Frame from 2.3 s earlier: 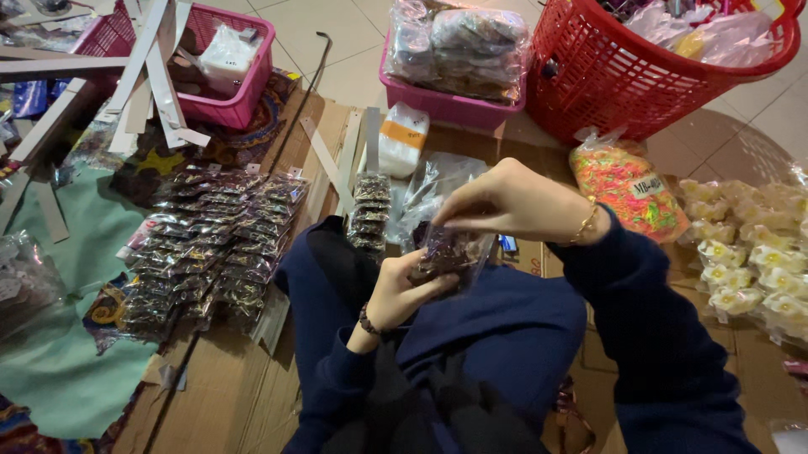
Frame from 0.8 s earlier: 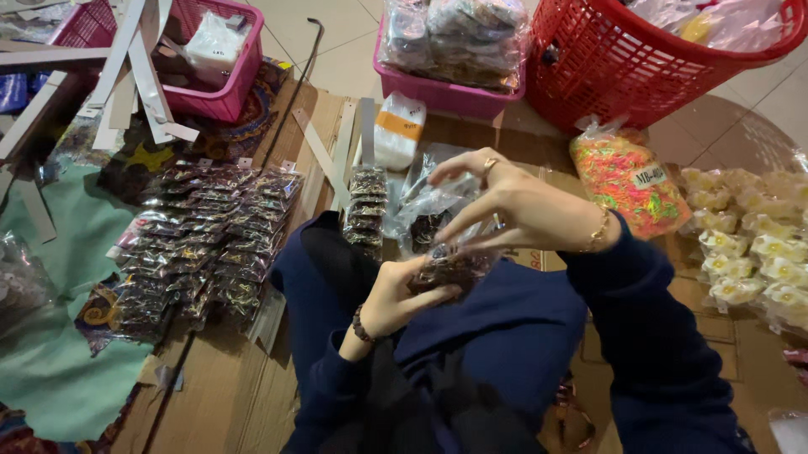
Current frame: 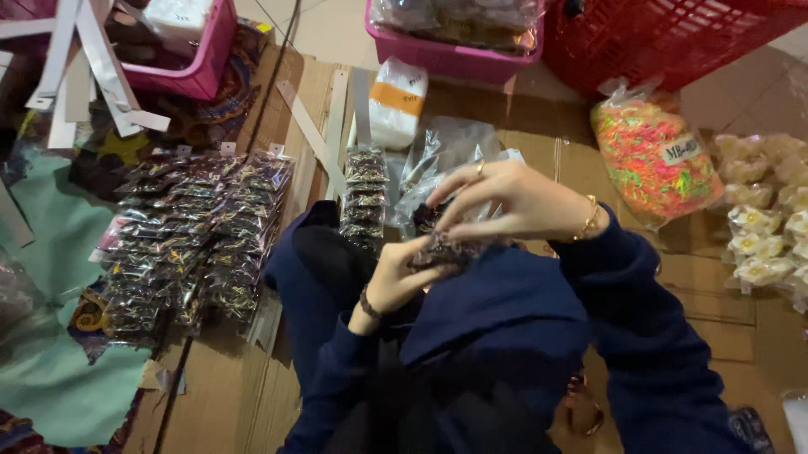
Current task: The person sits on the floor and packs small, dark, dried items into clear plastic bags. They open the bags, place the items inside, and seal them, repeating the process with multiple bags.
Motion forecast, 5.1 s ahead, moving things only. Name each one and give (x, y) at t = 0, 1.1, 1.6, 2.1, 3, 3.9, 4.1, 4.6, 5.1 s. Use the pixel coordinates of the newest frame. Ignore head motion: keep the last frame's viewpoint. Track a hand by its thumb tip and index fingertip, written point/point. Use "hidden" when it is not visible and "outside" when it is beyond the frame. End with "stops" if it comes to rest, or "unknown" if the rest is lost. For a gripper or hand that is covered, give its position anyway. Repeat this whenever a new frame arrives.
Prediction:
small clear bag of dark items: (447, 248) (418, 206) (419, 205) (432, 215) (441, 219) (432, 224) (424, 219) (407, 203) (408, 203)
left hand: (454, 270)/(447, 250) (418, 216)/(412, 204) (423, 219)/(413, 198) (435, 233)/(430, 210) (443, 237)/(437, 218) (447, 247)/(440, 232) (434, 232)/(426, 221) (420, 211)/(410, 204) (422, 211)/(409, 207)
right hand: (450, 235)/(444, 230) (445, 231)/(443, 226) (464, 206)/(469, 198) (460, 181)/(464, 168) (449, 206)/(446, 198) (456, 209)/(433, 198) (450, 181)/(446, 169) (436, 236)/(441, 224) (447, 221)/(444, 204)

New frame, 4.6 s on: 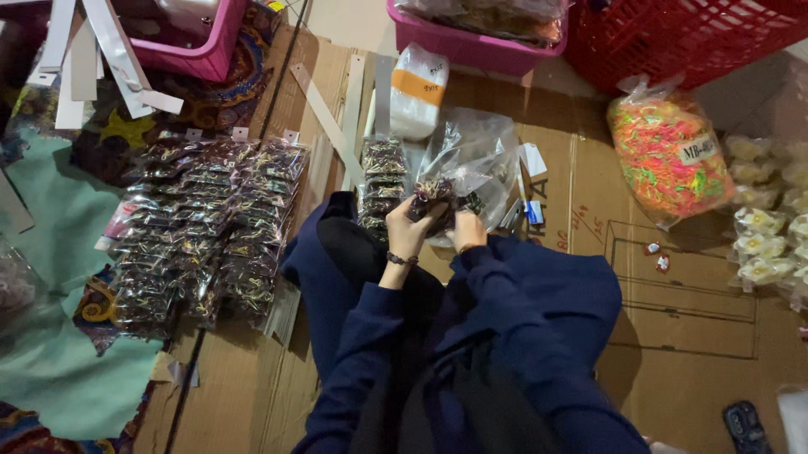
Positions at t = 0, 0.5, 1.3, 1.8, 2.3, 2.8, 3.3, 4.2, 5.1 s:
small clear bag of dark items: (432, 198) (433, 197) (448, 208) (456, 214) (460, 224) (459, 223) (471, 230) (480, 229) (463, 215)
left hand: (445, 206)/(434, 199) (446, 206)/(432, 201) (459, 223)/(448, 205) (460, 230)/(453, 211) (463, 235)/(461, 224) (469, 238)/(467, 226) (471, 246)/(474, 239) (475, 264)/(483, 235) (470, 169)/(471, 172)
right hand: (448, 230)/(453, 217) (461, 216)/(458, 198) (481, 191)/(472, 174) (473, 205)/(459, 197) (476, 199)/(462, 190) (460, 212)/(465, 186) (474, 196)/(478, 189) (494, 190)/(494, 186) (494, 183)/(489, 176)

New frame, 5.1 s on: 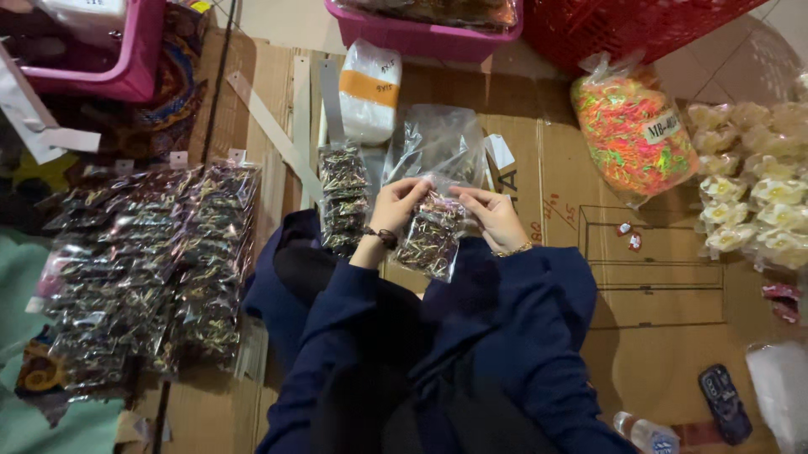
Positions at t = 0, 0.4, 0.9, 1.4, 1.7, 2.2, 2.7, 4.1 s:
small clear bag of dark items: (431, 233) (434, 222) (394, 169) (406, 178) (422, 198) (418, 214) (429, 214) (431, 238)
left hand: (433, 183)/(434, 185) (439, 184)/(441, 174) (407, 181)/(397, 168) (412, 193)/(404, 177) (426, 211)/(417, 194) (425, 232)/(417, 210) (426, 236)/(419, 214) (447, 249)/(421, 246)
right hand: (458, 198)/(453, 190) (458, 191)/(456, 182) (438, 225)/(440, 215) (433, 231)/(429, 226) (438, 225)/(442, 208) (485, 214)/(485, 199) (455, 205)/(453, 189) (491, 177)/(453, 207)

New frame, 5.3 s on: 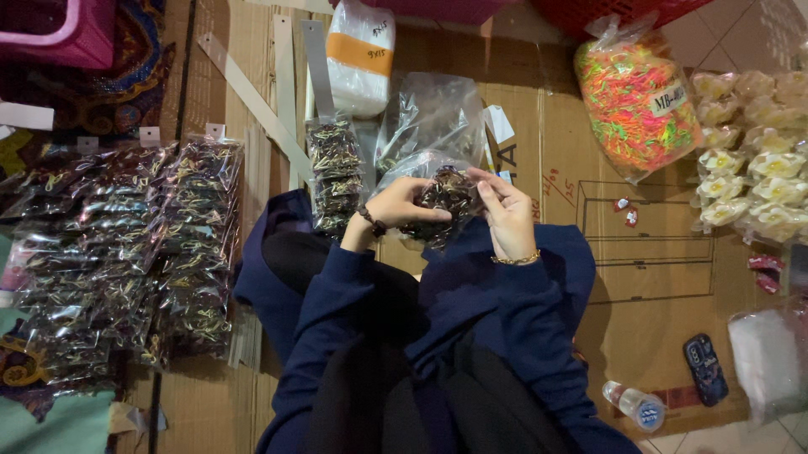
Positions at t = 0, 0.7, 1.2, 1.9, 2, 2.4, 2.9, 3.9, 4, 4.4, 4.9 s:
small clear bag of dark items: (443, 208) (460, 236) (519, 284) (554, 374) (564, 381) (597, 428) (571, 424) (499, 331) (495, 324) (473, 285) (467, 253)
left hand: (451, 224)/(450, 208) (456, 177)/(468, 179) (525, 257)/(547, 248) (543, 357)/(541, 338) (552, 363)/(554, 341) (600, 408)/(605, 403) (551, 408)/(554, 397) (485, 331)/(490, 327) (482, 328)/(487, 325) (434, 238)/(444, 219) (310, 114)/(301, 100)
right hand: (479, 181)/(472, 167) (493, 198)/(486, 186) (553, 263)/(544, 249) (567, 370)/(569, 354) (579, 373)/(577, 348) (631, 411)/(618, 395) (618, 420)/(589, 405) (501, 331)/(506, 326) (496, 322)/(500, 321) (487, 272)/(491, 274) (482, 244)/(488, 247)

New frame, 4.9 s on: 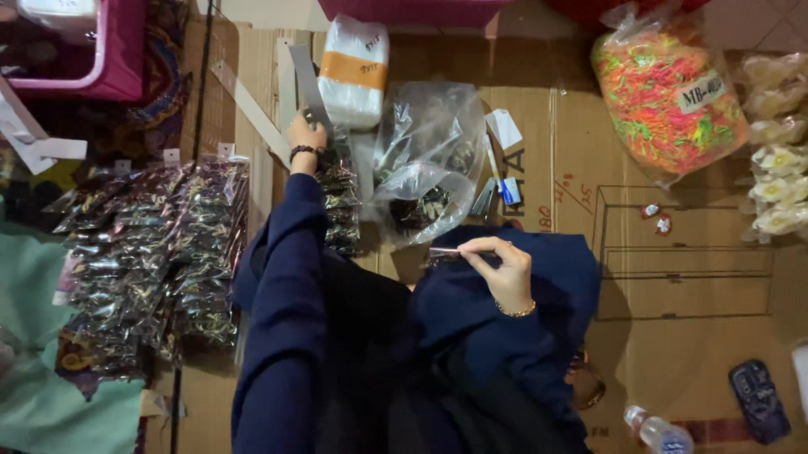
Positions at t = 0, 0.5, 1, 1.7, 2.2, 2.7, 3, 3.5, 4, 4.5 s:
small clear bag of dark items: (444, 257) (425, 243) (354, 205) (360, 185) (365, 187) (366, 194) (366, 194) (366, 199) (338, 183) (335, 177)
cardboard strip with attached packets: (328, 151) (351, 172) (359, 176) (369, 171) (374, 171) (375, 178) (375, 179) (371, 182) (335, 174) (327, 171)
small metal stapler: (484, 198) (484, 198) (484, 198) (484, 198) (504, 194) (411, 134) (395, 139) (391, 140) (526, 194) (487, 200)
left hand: (319, 120)/(310, 107) (344, 152)/(341, 139) (356, 151)/(354, 155) (365, 154)/(360, 146) (371, 157)/(367, 148) (378, 162)/(371, 149) (379, 162)/(372, 152) (377, 174)/(367, 157) (333, 161)/(330, 152) (318, 154)/(313, 143)
right hand: (461, 249)/(465, 252) (412, 229)/(416, 227) (361, 170)/(360, 167) (497, 153)/(502, 154) (499, 180)/(505, 192) (389, 133)/(406, 143) (368, 130)/(383, 145) (365, 131)/(384, 133) (519, 182)/(535, 189) (477, 193)/(489, 192)

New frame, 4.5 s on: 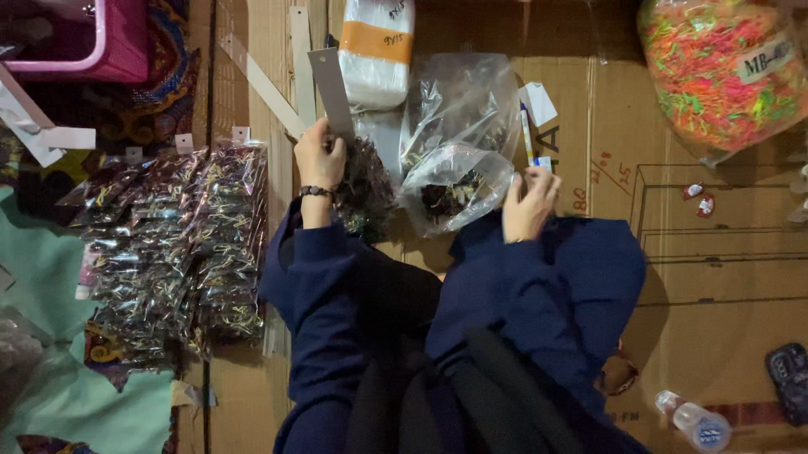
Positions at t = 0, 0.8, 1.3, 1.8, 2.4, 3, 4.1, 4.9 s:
small clear bag of dark items: (359, 164) (341, 129) stops
cardboard strip with attached packets: (350, 158) (343, 141) stops
small metal stapler: (524, 187) (509, 200) stops
small empty clear bag: (384, 145) (391, 158) (392, 165) (410, 185) (429, 199) (419, 200) (433, 193) (438, 190)
handful of dark dried items: hidden hidden hidden hidden hidden (443, 173) (464, 176) (470, 175)
left hand: (339, 139)/(334, 128) (377, 187)/(338, 120) (369, 186)/(335, 121) (401, 143)/(400, 157) (429, 206)/(430, 187) (421, 226)/(431, 207) (420, 196)/(422, 188) (424, 199)/(423, 183)
right hand: (511, 178)/(524, 177) (397, 206)/(394, 210) (410, 211)/(412, 205) (413, 217)/(415, 215) (473, 175)/(463, 147) (436, 181)/(451, 151) (455, 178)/(459, 163) (462, 172)/(469, 160)

